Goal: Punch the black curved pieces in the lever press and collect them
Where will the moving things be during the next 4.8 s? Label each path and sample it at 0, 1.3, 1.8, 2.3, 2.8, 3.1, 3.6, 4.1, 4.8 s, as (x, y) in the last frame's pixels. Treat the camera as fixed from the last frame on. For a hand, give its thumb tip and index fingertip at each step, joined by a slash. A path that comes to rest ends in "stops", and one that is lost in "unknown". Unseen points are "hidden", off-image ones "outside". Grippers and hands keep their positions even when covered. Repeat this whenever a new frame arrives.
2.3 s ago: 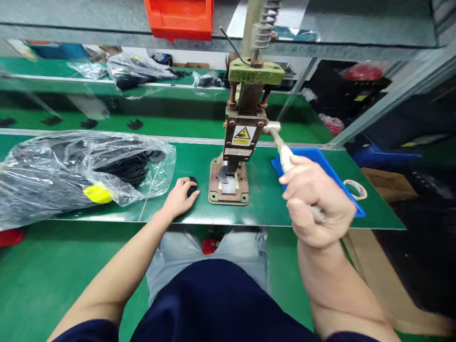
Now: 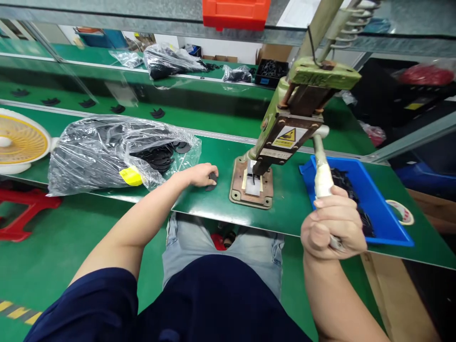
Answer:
tape-wrapped press lever: (324, 185) (325, 187) (325, 184) (417, 159) (453, 128) stops
black curved piece: (253, 177) (253, 177) (253, 177) (253, 177) (247, 197) (247, 201) (242, 202) (247, 202) (231, 153)
black curved piece: (212, 180) (245, 171) (244, 172) (244, 176) (235, 198) (235, 200) (240, 204) (246, 202) hidden
left hand: (213, 184)/(217, 177) (249, 174)/(241, 173) (252, 176)/(242, 175) (251, 173)/(243, 175) (245, 196)/(231, 198) (242, 198)/(230, 199) (242, 199)/(230, 207) (251, 200)/(242, 196) unknown
right hand: (314, 223)/(313, 228) (317, 226)/(317, 231) (327, 227)/(319, 232) (438, 194)/outside (238, 206)/(240, 196) (246, 209)/(244, 203) (247, 210)/(246, 208) (252, 209)/(250, 206) (279, 217)/(279, 210)

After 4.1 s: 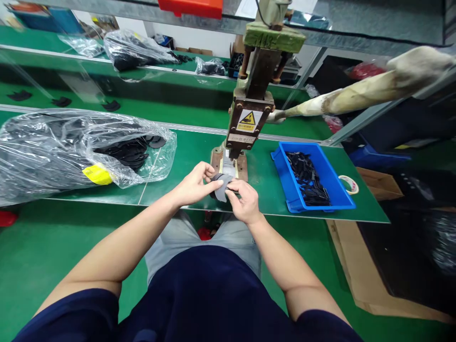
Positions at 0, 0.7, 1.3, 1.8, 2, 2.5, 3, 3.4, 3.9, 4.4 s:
black curved piece: (224, 187) (206, 144) (196, 118) stops
thin black strap: hidden hidden hidden hidden hidden (314, 166) (235, 193) (226, 200) (228, 203) (223, 164)
right hand: (226, 192)/(225, 189) (255, 199)/(254, 193) (252, 198)/(253, 194) (293, 182)/(291, 177) (303, 171)/(308, 167) (310, 166)/(311, 165) (256, 202)/(257, 197) (234, 205)/(235, 200) (231, 207)/(229, 202) (417, 130)/(374, 107)

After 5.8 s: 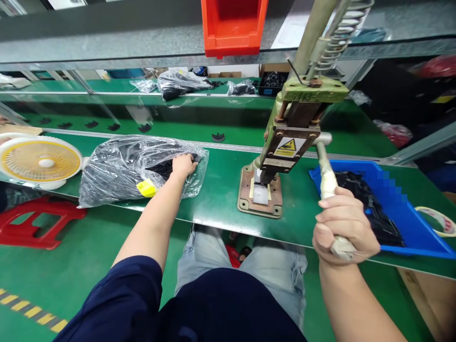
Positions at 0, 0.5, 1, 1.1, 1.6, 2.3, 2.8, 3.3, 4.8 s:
black curved piece: (195, 159) (203, 167) (241, 184) (242, 184) (261, 184) stops
black curved piece: hidden hidden hidden hidden hidden hidden (193, 152) (205, 168) (250, 181)
left hand: (197, 163)/(192, 160) (202, 171)/(201, 169) (239, 183)/(234, 185) (240, 179)/(234, 183) (262, 183)/(255, 182) (257, 185)/(255, 183) (199, 157)/(190, 150) (202, 172)/(205, 167) (256, 181)/(248, 182)

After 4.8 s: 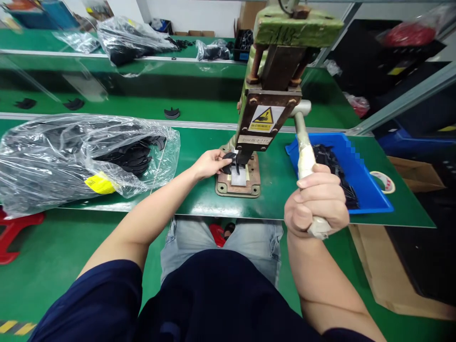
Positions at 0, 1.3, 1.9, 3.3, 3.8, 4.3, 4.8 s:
tape-wrapped press lever: (306, 166) outside stops
black curved piece: (237, 167) (222, 175) (220, 216) (204, 121) (205, 117) stops
black curved piece: (228, 161) (218, 170) (221, 195) (208, 125) hidden hidden hidden
left hand: (234, 161)/(226, 162) (228, 166)/(215, 171) (235, 192)/(217, 193) (207, 128)/(205, 131) (205, 150)/(204, 161) (205, 161)/(204, 171) (206, 162)/(204, 172)
right hand: (298, 205)/(300, 209) (278, 162)/(289, 146) (229, 197)/(231, 194) (269, 191)/(269, 186) (274, 196)/(263, 195) (322, 174)/(325, 173) (323, 175)/(329, 172)

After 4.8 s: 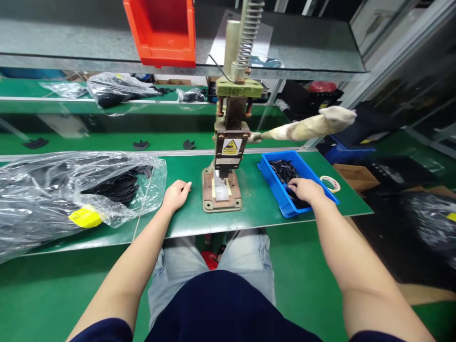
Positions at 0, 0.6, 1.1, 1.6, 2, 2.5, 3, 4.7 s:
tape-wrapped press lever: (306, 128) (306, 128) (306, 128) (306, 128) (306, 128) (286, 163) (261, 173) (256, 173)
thin black strap: (289, 185) (274, 193) (220, 214) (219, 219) (212, 189) (219, 182) hidden hidden
left hand: (191, 184)/(189, 192) (192, 187)/(190, 183) (217, 217)/(220, 212) (216, 219)/(217, 221) (212, 188)/(209, 186) (215, 183)/(217, 184) (192, 176)/(193, 174) (198, 183)/(193, 187)
right hand: (285, 183)/(290, 181) (281, 187)/(274, 190) (224, 216)/(222, 212) (224, 219)/(218, 215) (291, 165)/(285, 155) (292, 176)/(281, 175) (259, 205)/(265, 209) (262, 196)/(263, 188)

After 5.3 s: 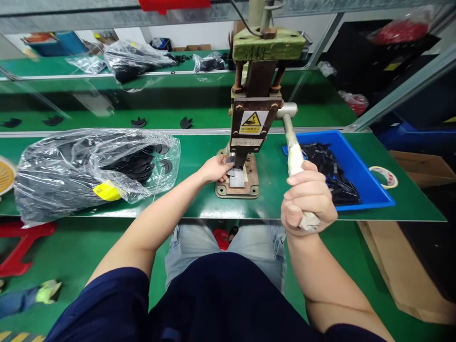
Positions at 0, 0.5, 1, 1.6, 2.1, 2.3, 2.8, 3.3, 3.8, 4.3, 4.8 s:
tape-wrapped press lever: (296, 165) (294, 162) (293, 159) (294, 162) (294, 162) (294, 161) (294, 161) (294, 161) (397, 79) (404, 75) (404, 75)
black curved piece: (230, 164) (228, 166) (233, 167) (233, 167) (233, 167) (233, 167) (233, 167) (233, 167) (233, 167) (238, 188) (228, 189)
black curved piece: (167, 166) (167, 166) (171, 164) (176, 162) (200, 158) (216, 165) (226, 164) (225, 164) (219, 168) (217, 191) (213, 192)
left hand: (236, 165)/(228, 167) (237, 167)/(232, 164) (181, 156)/(174, 154) (179, 167)/(172, 158) (206, 163)/(196, 163) (222, 165)/(213, 161) (232, 164)/(222, 167) (234, 166)/(223, 167) (228, 165)/(216, 169) (230, 189)/(214, 190) (222, 183)/(212, 184)
right hand: (287, 203)/(289, 207) (284, 201)/(289, 205) (285, 200)/(290, 202) (286, 201)/(290, 206) (288, 200)/(290, 205) (287, 200)/(289, 205) (288, 202)/(290, 206) (288, 205)/(290, 207) (335, 127)/(390, 78) (224, 193)/(228, 188) (228, 196)/(226, 193)

